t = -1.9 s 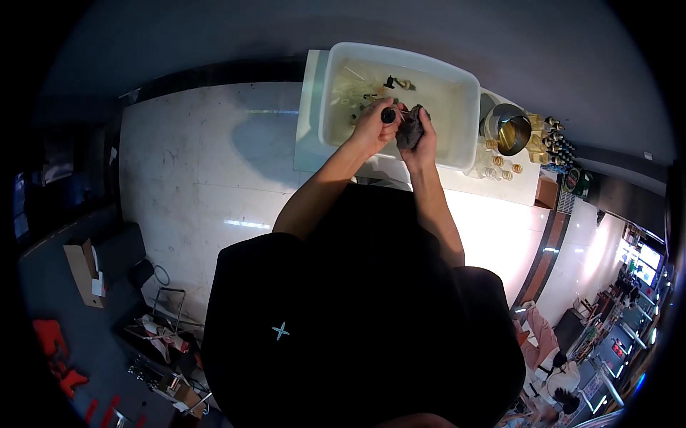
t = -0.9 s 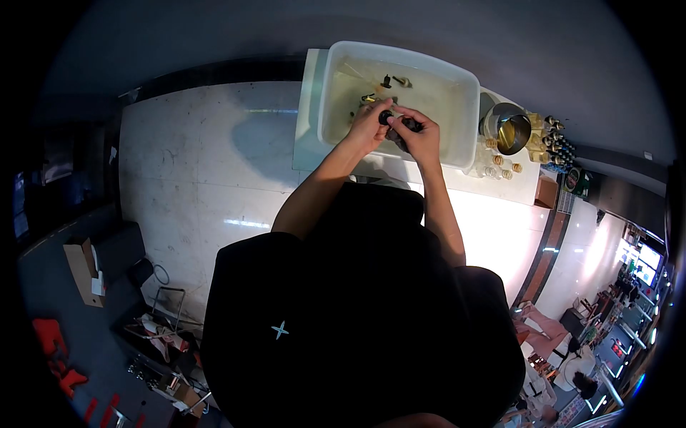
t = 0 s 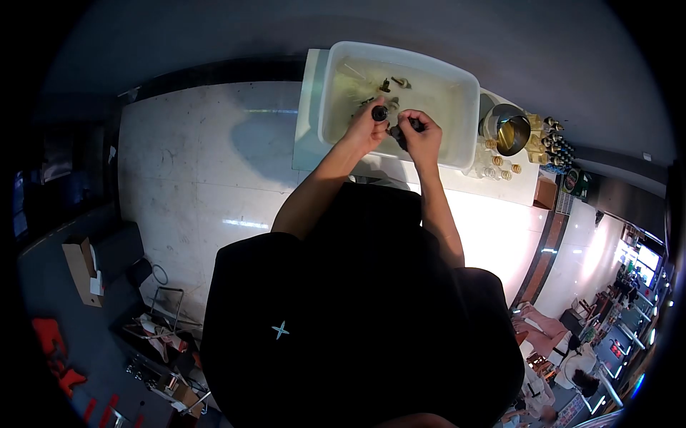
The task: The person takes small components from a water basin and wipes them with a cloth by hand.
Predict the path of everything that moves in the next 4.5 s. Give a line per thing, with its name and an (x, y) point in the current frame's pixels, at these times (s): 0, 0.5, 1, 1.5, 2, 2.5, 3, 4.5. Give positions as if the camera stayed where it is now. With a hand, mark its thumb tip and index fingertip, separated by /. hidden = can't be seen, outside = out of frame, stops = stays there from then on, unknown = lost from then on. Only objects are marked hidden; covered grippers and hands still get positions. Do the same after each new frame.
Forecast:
dark gray cloth: (404, 132) (404, 130) (407, 132) (408, 143) (416, 141) (421, 143) (425, 141) (432, 203)
black bottle pourer component: (379, 112) (386, 120) (388, 125) (379, 117) (379, 116) (378, 117) (381, 118) (397, 176)
left hand: (380, 97)/(374, 115) (389, 102)/(385, 115) (393, 108)/(388, 121) (382, 103)/(375, 114) (381, 103)/(374, 114) (382, 104)/(376, 113) (384, 105)/(376, 114) (401, 159)/(393, 171)
right hand: (401, 116)/(402, 115) (394, 120)/(397, 113) (398, 126)/(401, 123) (410, 120)/(411, 114) (421, 121)/(415, 118) (429, 122)/(426, 124) (441, 117)/(433, 126) (444, 186)/(435, 185)

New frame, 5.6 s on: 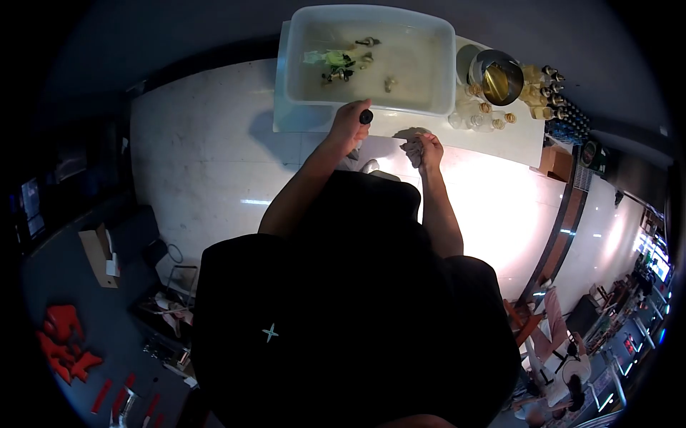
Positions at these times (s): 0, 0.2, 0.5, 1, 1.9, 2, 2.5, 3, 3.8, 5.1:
dark gray cloth: (414, 150) (412, 150) (412, 145) (405, 158) (404, 120) (404, 114) (401, 75) (354, 64) (382, 68) (367, 66)
black bottle pourer component: (366, 117) (364, 112) (364, 110) (362, 117) (369, 95) (368, 88) (365, 69) (350, 61) (359, 63) (353, 61)
left hand: (368, 102)/(361, 112) (367, 97)/(358, 109) (367, 95)/(357, 107) (364, 101)/(356, 111) (372, 81)/(365, 92) (372, 73)/(364, 86) (367, 52)/(364, 65) (346, 41)/(352, 51) (355, 44)/(356, 57) (356, 41)/(352, 53)
right hand: (422, 134)/(423, 136) (421, 134)/(418, 132) (416, 131)/(411, 130) (412, 137)/(415, 146) (427, 115)/(430, 114) (428, 110)/(431, 109) (406, 73)/(412, 64) (347, 64)/(355, 57) (389, 59)/(388, 55) (371, 57)/(367, 52)

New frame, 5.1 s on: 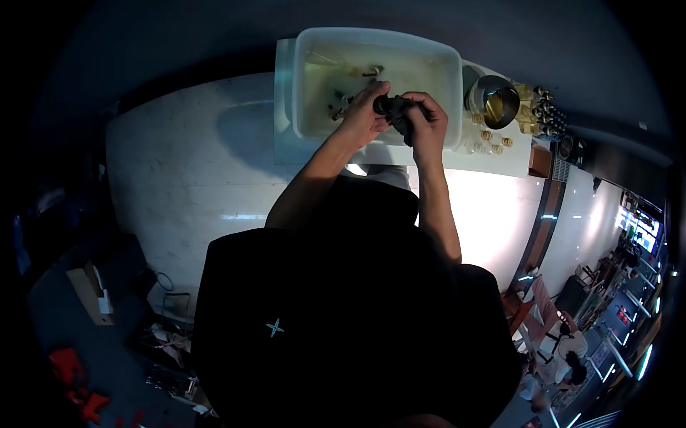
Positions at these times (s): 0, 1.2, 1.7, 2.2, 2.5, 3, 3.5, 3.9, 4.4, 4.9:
dark gray cloth: (402, 116) (386, 116) (399, 122) (373, 126) (383, 119) (369, 139) (384, 134) (388, 135) (389, 123) (373, 108)
black bottle pourer component: (382, 105) (369, 109) (366, 107) hidden hidden hidden hidden hidden (363, 100) (358, 100)
left hand: (386, 84)/(380, 96) (371, 90)/(373, 99) (372, 88)/(364, 101) (350, 85)/(350, 95) (360, 91)/(349, 108) (356, 93)/(350, 107) (362, 103)/(352, 101) (357, 113)/(358, 112) (365, 89)/(364, 99) (362, 82)/(364, 94)
right hand: (407, 106)/(402, 100) (377, 116)/(376, 107) (401, 116)/(397, 111) (359, 123)/(358, 117) (385, 102)/(379, 101) (367, 133)/(364, 128) (385, 128)/(382, 123) (391, 126)/(388, 122) (395, 114)/(392, 110) (364, 107)/(369, 97)

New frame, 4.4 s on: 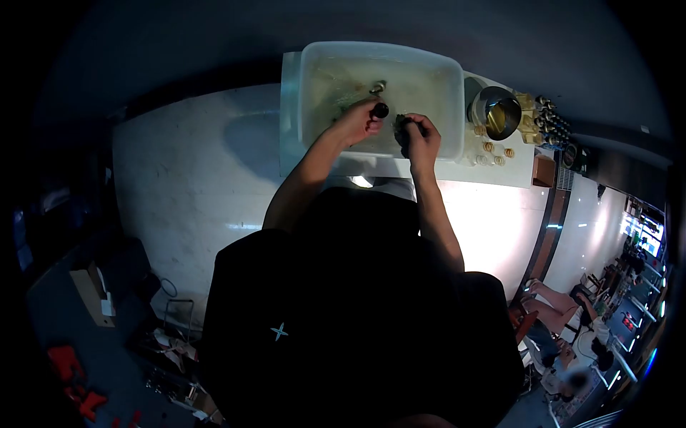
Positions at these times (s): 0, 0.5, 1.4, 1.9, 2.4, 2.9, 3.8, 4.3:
dark gray cloth: (403, 132) (390, 117) (398, 112) (381, 123) (397, 119) (386, 131) (393, 119) (380, 106)
black bottle pourer component: (379, 110) (375, 110) (374, 114) (371, 112) (350, 106) (352, 112) (361, 106) hidden
left hand: (381, 100)/(380, 109) (378, 93)/(380, 105) (376, 95)/(374, 110) (370, 92)/(378, 105) (347, 87)/(348, 104) (354, 92)/(350, 110) (355, 99)/(362, 107) (378, 109)/(382, 112)
right hand: (409, 123)/(406, 119) (382, 115)/(386, 106) (399, 105)/(401, 102) (377, 120)/(377, 109) (391, 122)/(395, 113) (389, 141)/(388, 126) (393, 118)/(385, 103) (381, 96)/(375, 93)

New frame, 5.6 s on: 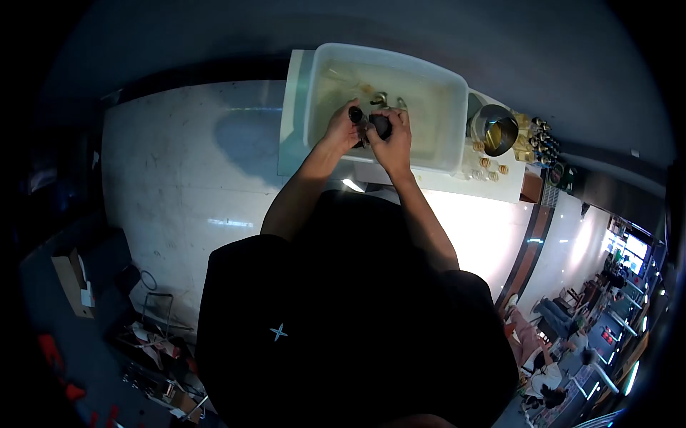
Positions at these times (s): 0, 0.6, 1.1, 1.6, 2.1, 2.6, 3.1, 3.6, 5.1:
dark gray cloth: (379, 125) (383, 121) (402, 121) (390, 125) (378, 130) (386, 138) (380, 140) (386, 145) (404, 135)
black bottle pourer component: (356, 113) (366, 110) (376, 107) (376, 111) (366, 112) (368, 121) (370, 122) (378, 114) (387, 115)
left hand: (353, 103)/(354, 114) (373, 98)/(377, 109) (379, 87)/(382, 100) (378, 94)/(386, 103) (366, 92)/(376, 104) (367, 95)/(369, 111) (368, 102)/(380, 110) (366, 113)/(375, 111) (384, 120)/(376, 116)
right hand: (374, 126)/(379, 112) (379, 121)/(382, 111) (396, 115)/(404, 106) (388, 116)/(393, 110) (375, 122)/(383, 116) (398, 114)/(398, 116) (383, 114)/(384, 113) (401, 123)/(398, 119) (412, 127)/(416, 112)

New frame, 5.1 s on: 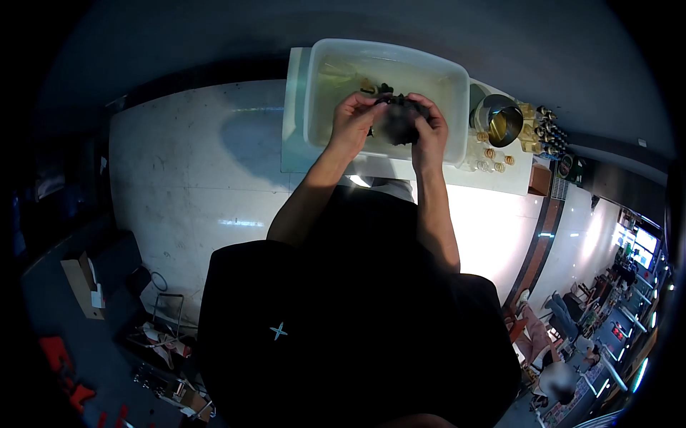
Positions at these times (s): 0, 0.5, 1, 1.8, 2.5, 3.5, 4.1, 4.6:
dark gray cloth: (401, 121) (402, 126) (405, 122) (410, 140) (407, 138) (386, 127) (391, 133) (377, 116)
black bottle pourer component: (383, 102) (385, 109) (386, 110) (384, 122) (392, 123) hidden hidden hidden
left hand: (380, 107)/(372, 103) (385, 113)/(380, 113) (380, 105)/(381, 108) (390, 131)/(394, 116) (392, 125)/(395, 121) (371, 110)/(378, 118) (391, 122)/(379, 119) (368, 105)/(366, 126)
right hand: (409, 112)/(412, 97) (398, 113)/(404, 105) (392, 118)/(401, 109) (399, 125)/(404, 117) (398, 132)/(404, 122) (379, 121)/(387, 110) (400, 107)/(395, 117) (370, 113)/(384, 115)

